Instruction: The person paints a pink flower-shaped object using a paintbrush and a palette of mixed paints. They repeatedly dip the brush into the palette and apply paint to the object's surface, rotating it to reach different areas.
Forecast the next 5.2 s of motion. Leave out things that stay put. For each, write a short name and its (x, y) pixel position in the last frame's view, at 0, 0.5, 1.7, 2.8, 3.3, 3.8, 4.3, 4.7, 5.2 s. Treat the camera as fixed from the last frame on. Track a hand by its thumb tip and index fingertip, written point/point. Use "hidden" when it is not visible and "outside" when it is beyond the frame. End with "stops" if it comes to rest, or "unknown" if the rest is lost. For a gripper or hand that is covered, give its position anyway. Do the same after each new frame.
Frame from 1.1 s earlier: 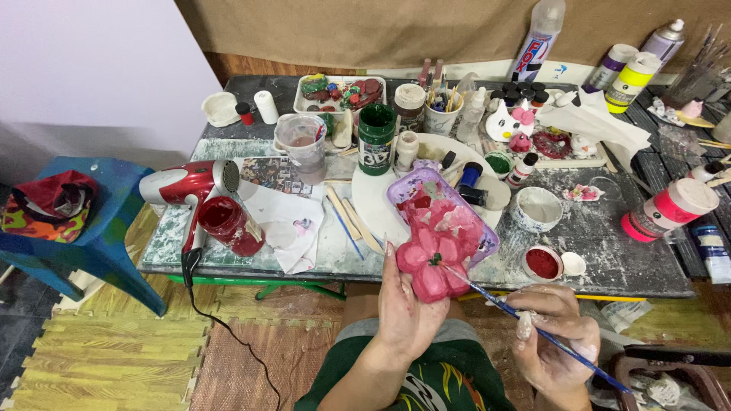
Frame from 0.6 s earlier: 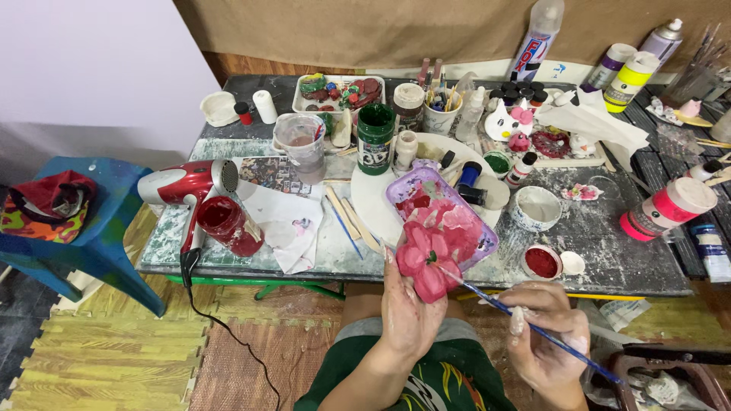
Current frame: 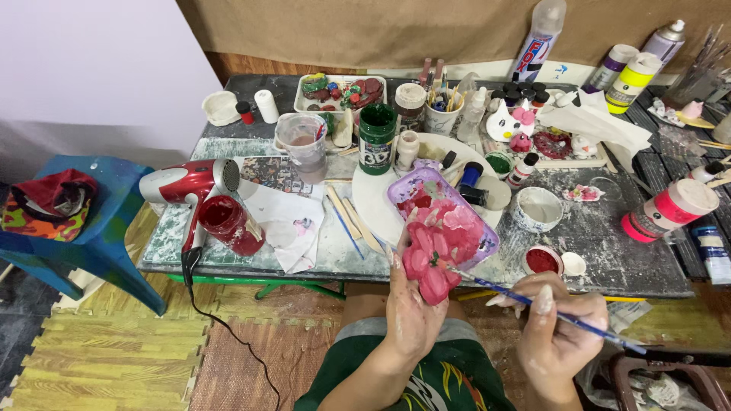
long blue paintbrush: (546, 309) (538, 321) (539, 327) (544, 323) (564, 324) (558, 341) (553, 337) (562, 339) (575, 321)
left hand: (392, 257)/(415, 223) (393, 256)/(414, 219) (385, 253)/(432, 232) (386, 256)/(428, 236) (387, 254)/(432, 229) (397, 270)/(421, 216) (396, 271)/(418, 217) (394, 271)/(418, 218) (398, 273)/(426, 211)
right hand: (541, 293)/(561, 301) (533, 302)/(559, 310) (529, 313)/(557, 313) (537, 306)/(562, 309) (560, 310)/(584, 317) (549, 325)/(575, 326) (546, 322)/(573, 322) (553, 322)/(565, 336) (575, 305)/(584, 309)

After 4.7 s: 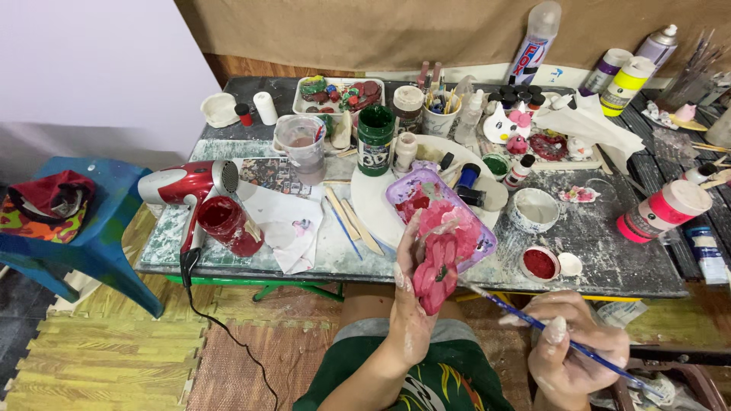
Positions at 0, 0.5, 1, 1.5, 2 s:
pink flower-shaped object: (436, 273) (437, 266) (433, 237) (439, 240) (440, 241)
long blue paintbrush: (560, 337) (572, 319) (554, 303) (523, 308) (521, 314)
left hand: (393, 270)/(417, 218) (397, 271)/(424, 211) (401, 222)/(431, 192) (416, 238)/(424, 194) (421, 237)/(427, 194)
right hand: (550, 320)/(563, 335) (572, 303)/(581, 307) (555, 290)/(569, 299) (519, 295)/(532, 302) (515, 297)/(536, 306)

